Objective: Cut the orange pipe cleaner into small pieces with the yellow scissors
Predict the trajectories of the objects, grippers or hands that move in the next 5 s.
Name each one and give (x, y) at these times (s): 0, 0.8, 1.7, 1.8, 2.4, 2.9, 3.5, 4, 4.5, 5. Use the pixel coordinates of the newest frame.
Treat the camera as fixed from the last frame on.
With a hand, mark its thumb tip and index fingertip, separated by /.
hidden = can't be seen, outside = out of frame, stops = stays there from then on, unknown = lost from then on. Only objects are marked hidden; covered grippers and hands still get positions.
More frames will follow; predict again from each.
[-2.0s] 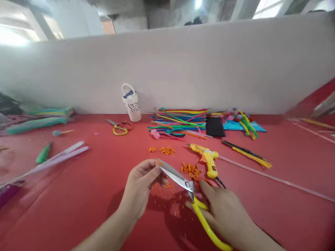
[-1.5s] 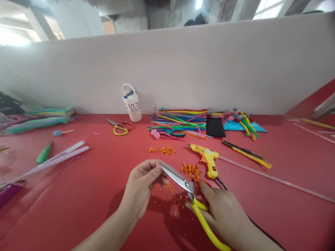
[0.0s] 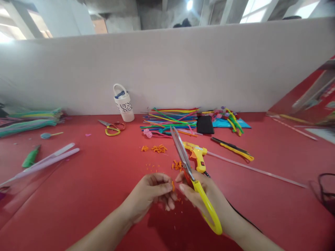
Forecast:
large yellow-handled scissors: (193, 178) (186, 182) (181, 189) (180, 190) (179, 192) (179, 191) (192, 176) (186, 181) (180, 189) (179, 191)
short orange pipe cleaner piece: (173, 185) (166, 183) (153, 163) (150, 160) (148, 161) (148, 161) (172, 183) (176, 189) (149, 159) (147, 161)
left hand: (173, 185)/(174, 189) (168, 181)/(167, 187) (153, 165)/(152, 168) (151, 164)/(151, 167) (150, 165)/(150, 165) (149, 165)/(149, 165) (171, 183)/(172, 187) (178, 192)/(177, 193) (152, 166)/(152, 169) (151, 165)/(152, 168)
right hand: (180, 185)/(179, 184) (183, 193)/(187, 195) (176, 194)/(187, 192) (175, 194)/(186, 193) (176, 196)/(184, 195) (175, 195)/(185, 196) (179, 182)/(179, 185) (179, 187)/(184, 193) (175, 196)/(188, 193) (178, 195)/(187, 195)

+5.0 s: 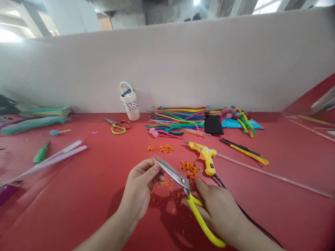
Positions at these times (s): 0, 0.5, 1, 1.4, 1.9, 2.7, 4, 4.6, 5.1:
large yellow-handled scissors: (188, 194) (188, 194) (192, 188) (203, 184) (203, 185) (201, 186) (205, 164) (203, 167) (193, 187)
short orange pipe cleaner piece: (156, 161) (157, 161) (160, 164) (187, 193) (190, 194) (186, 188) hidden hidden hidden
short orange pipe cleaner piece: hidden hidden hidden hidden hidden hidden hidden (154, 148) (165, 164)
left hand: (160, 166)/(161, 169) (160, 166)/(160, 169) (162, 166)/(162, 170) (187, 198)/(188, 203) (189, 196)/(189, 204) (185, 187)/(186, 195) (151, 148)/(154, 148) (154, 148)/(155, 146) (165, 167)/(165, 170)
right hand: (187, 198)/(196, 198) (183, 200)/(196, 197) (185, 195)/(200, 197) (191, 191)/(188, 189) (194, 194)/(198, 195) (190, 191)/(193, 192) (207, 171)/(209, 173) (207, 174)/(211, 177) (189, 193)/(200, 192)

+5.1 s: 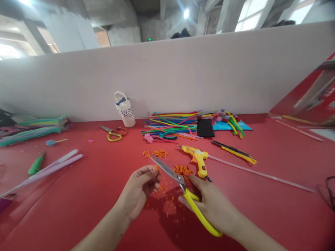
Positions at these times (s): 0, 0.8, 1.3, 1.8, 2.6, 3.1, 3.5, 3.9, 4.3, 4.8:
large yellow-handled scissors: (185, 190) (183, 196) (182, 198) (181, 198) (180, 198) (180, 197) (188, 189) (193, 184) (187, 191) (181, 197)
short orange pipe cleaner piece: (157, 168) (149, 165) (154, 170) (147, 165) (148, 166) (148, 165) (164, 178) (180, 199) (172, 184) (150, 167)
left hand: (157, 171)/(157, 175) (150, 170)/(151, 170) (155, 176)/(155, 176) (149, 170)/(149, 171) (150, 170)/(149, 170) (149, 170)/(149, 169) (164, 180)/(164, 183) (181, 199)/(182, 204) (173, 188)/(171, 191) (152, 172)/(151, 174)
right hand: (181, 196)/(191, 194) (178, 201)/(192, 199) (179, 201)/(192, 199) (177, 203)/(189, 200) (177, 201)/(188, 201) (179, 200)/(189, 201) (179, 193)/(187, 200) (180, 191)/(184, 196) (180, 198)/(193, 199) (180, 201)/(189, 201)

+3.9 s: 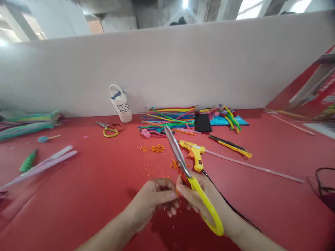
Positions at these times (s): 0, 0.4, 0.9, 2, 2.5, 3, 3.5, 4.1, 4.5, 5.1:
large yellow-handled scissors: (190, 178) (184, 185) (178, 191) (178, 191) (180, 186) (191, 177) (183, 183) (176, 190) stops
short orange pipe cleaner piece: (177, 192) (168, 179) (146, 162) (144, 162) (149, 165) (177, 193) (161, 172) (145, 161) stops
left hand: (177, 193)/(178, 197) (170, 182)/(168, 185) (148, 167)/(147, 168) (147, 165)/(149, 168) (151, 168)/(151, 170) (177, 191)/(179, 195) (163, 176)/(162, 177) (147, 166)/(148, 169) stops
right hand: (177, 185)/(180, 190) (177, 192)/(189, 192) (176, 195)/(186, 194) (174, 195)/(186, 196) (174, 191)/(187, 193) (177, 185)/(182, 190) (178, 188)/(190, 188) (172, 194)/(184, 191) stops

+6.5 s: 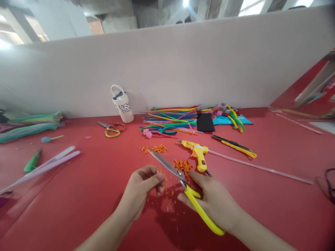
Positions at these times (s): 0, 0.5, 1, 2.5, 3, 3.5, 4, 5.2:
large yellow-handled scissors: (185, 186) (181, 191) (181, 191) (188, 181) (191, 172) (205, 152) (194, 162) (184, 192)
short orange pipe cleaner piece: (161, 172) (149, 161) (148, 162) (170, 182) hidden hidden hidden hidden
left hand: (163, 174)/(161, 178) (152, 166)/(152, 169) (151, 167)/(152, 171) (169, 187)/(169, 189) (171, 192)/(174, 198) (159, 175)/(160, 177) (147, 152)/(148, 153) (156, 169)/(157, 170)
right hand: (180, 194)/(195, 193) (178, 196)/(189, 194) (179, 195)/(188, 193) (182, 192)/(188, 195) (187, 181)/(193, 184) (196, 160)/(199, 167) (190, 171)/(198, 177) (179, 200)/(193, 195)

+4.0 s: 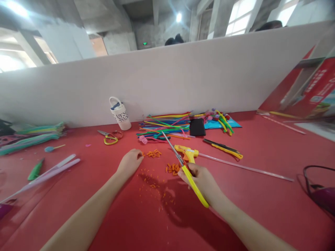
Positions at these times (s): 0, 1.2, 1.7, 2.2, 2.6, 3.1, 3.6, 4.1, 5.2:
large yellow-handled scissors: (183, 165) (174, 193) (174, 194) (174, 196) (174, 193) (180, 179) (180, 177) (180, 177) (172, 187)
short orange pipe cleaner piece: hidden (142, 168) (144, 169) (144, 170) (144, 171) (161, 183) (170, 190) (169, 190) (143, 164)
left hand: (142, 157)/(143, 158) (146, 171)/(147, 172) (144, 170)/(144, 172) (144, 171)/(145, 174) (145, 172)/(144, 174) (161, 184)/(158, 185) (159, 185)/(161, 184) (163, 192)/(165, 192) (144, 168)/(144, 170)
right hand: (179, 173)/(187, 178) (170, 200)/(182, 196) (170, 201)/(182, 197) (172, 203)/(182, 201) (170, 197)/(184, 200) (171, 185)/(176, 192) (172, 184)/(176, 190) (171, 185)/(176, 190) (174, 191)/(182, 190)

